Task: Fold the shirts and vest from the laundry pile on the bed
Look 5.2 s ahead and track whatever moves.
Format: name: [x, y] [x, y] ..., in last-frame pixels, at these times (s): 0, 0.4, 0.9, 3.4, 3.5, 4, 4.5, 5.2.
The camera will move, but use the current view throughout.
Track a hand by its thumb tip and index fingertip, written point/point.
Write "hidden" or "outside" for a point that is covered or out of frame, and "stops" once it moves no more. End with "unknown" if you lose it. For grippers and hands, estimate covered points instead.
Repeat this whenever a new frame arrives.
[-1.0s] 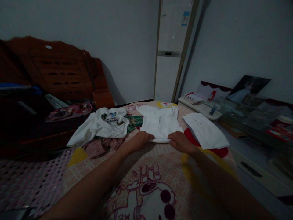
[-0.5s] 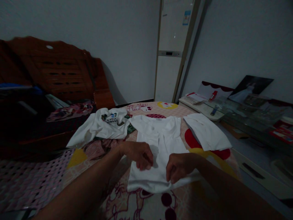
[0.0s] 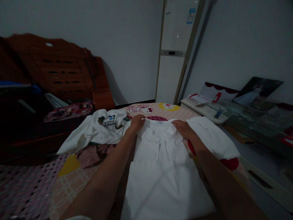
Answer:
left hand: [143, 120]/[145, 118] [140, 121]/[139, 119] [146, 122]/[148, 121] [139, 116]/[141, 116] [139, 117]/[140, 115] [142, 123]/[142, 119] [141, 123]/[142, 118] [131, 127]/[131, 121]
right hand: [175, 125]/[171, 124] [175, 129]/[173, 124] [180, 127]/[174, 124] [181, 116]/[179, 115] [181, 116]/[180, 115] [174, 122]/[173, 119] [177, 133]/[174, 132] [147, 155]/[141, 151]

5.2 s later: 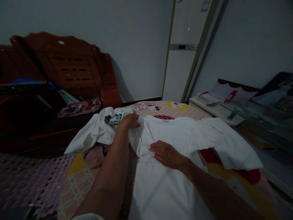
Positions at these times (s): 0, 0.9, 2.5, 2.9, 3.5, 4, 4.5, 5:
plain white T-shirt: [168, 169] [168, 163] [169, 163] [169, 163] [169, 163] stops
left hand: [138, 126]/[138, 120] [143, 115]/[146, 113] [142, 119]/[146, 116] unknown
right hand: [154, 157]/[148, 152] [163, 146]/[159, 143] [172, 129]/[170, 128] [177, 130]/[178, 129] [180, 134]/[178, 132] [181, 133]/[178, 130] [182, 133]/[178, 130] [170, 150]/[165, 151]

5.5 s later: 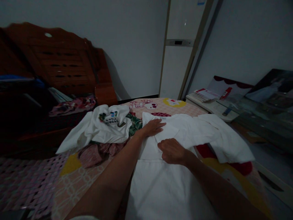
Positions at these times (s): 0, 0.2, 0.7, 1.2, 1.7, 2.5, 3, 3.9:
plain white T-shirt: [166, 165] [165, 162] [170, 160] stops
left hand: [162, 129]/[165, 124] [162, 129]/[165, 124] [170, 135]/[174, 129] [171, 137]/[175, 130] [182, 139]/[187, 128] [171, 118]/[170, 120] [166, 125]/[166, 121] [160, 127]/[164, 121]
right hand: [164, 153]/[161, 152] [161, 147]/[163, 149] [175, 133]/[175, 135] [208, 133]/[209, 132] [198, 123]/[198, 121] [191, 119]/[190, 117] [187, 125]/[186, 123] [187, 125]/[183, 122]

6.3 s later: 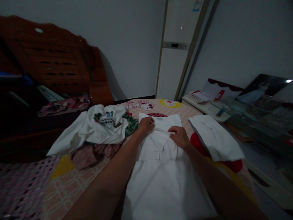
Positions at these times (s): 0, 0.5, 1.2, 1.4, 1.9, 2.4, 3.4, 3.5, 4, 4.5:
plain white T-shirt: [164, 160] [164, 160] [164, 163] [164, 163] [164, 163] [164, 163] [162, 142] [162, 141] [162, 138] [162, 138]
left hand: [153, 126]/[154, 123] [153, 124]/[154, 121] [155, 120]/[156, 120] [161, 125]/[160, 126] [161, 162]/[160, 158] [156, 167]/[152, 162] [150, 119]/[150, 118] [151, 116]/[151, 116] [154, 130]/[156, 123] [138, 137]/[138, 132]
right hand: [172, 135]/[167, 133] [164, 143]/[163, 141] [171, 142]/[171, 143] [173, 153]/[173, 154] [178, 170]/[177, 162] [177, 168]/[179, 165] [169, 120]/[167, 119] [169, 118]/[168, 118] [167, 130]/[166, 123] [189, 144]/[187, 143]

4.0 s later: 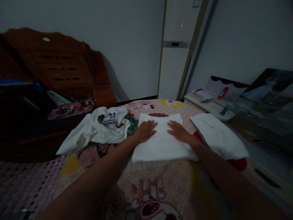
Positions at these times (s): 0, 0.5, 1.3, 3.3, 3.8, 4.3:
left hand: [156, 131]/[158, 124] [140, 138]/[140, 133] [144, 160]/[147, 140] [145, 117]/[143, 115] [148, 119]/[146, 117] [145, 118]/[143, 118]
right hand: [169, 130]/[167, 123] [191, 144]/[189, 143] [197, 155]/[190, 144] [179, 114]/[182, 114] [184, 114]/[185, 115] [182, 112]/[181, 113]

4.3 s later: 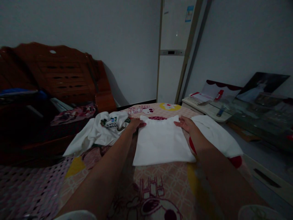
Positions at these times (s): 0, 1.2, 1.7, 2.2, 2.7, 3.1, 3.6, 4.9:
plain white T-shirt: [162, 142] [164, 147] [164, 147] [162, 147] [163, 147] [164, 148] [160, 147] [210, 135]
left hand: [145, 121]/[142, 121] [134, 138]/[135, 138] [139, 138]/[142, 133] [138, 133]/[141, 133] [137, 130]/[140, 132] [141, 134]/[140, 134] [141, 134]/[140, 132] [141, 131]/[141, 130]
right hand: [179, 115]/[178, 115] [188, 140]/[190, 144] [185, 132]/[184, 133] [183, 134]/[181, 132] [183, 134]/[180, 133] [183, 133]/[181, 132] [170, 131]/[169, 132] [216, 122]/[219, 126]

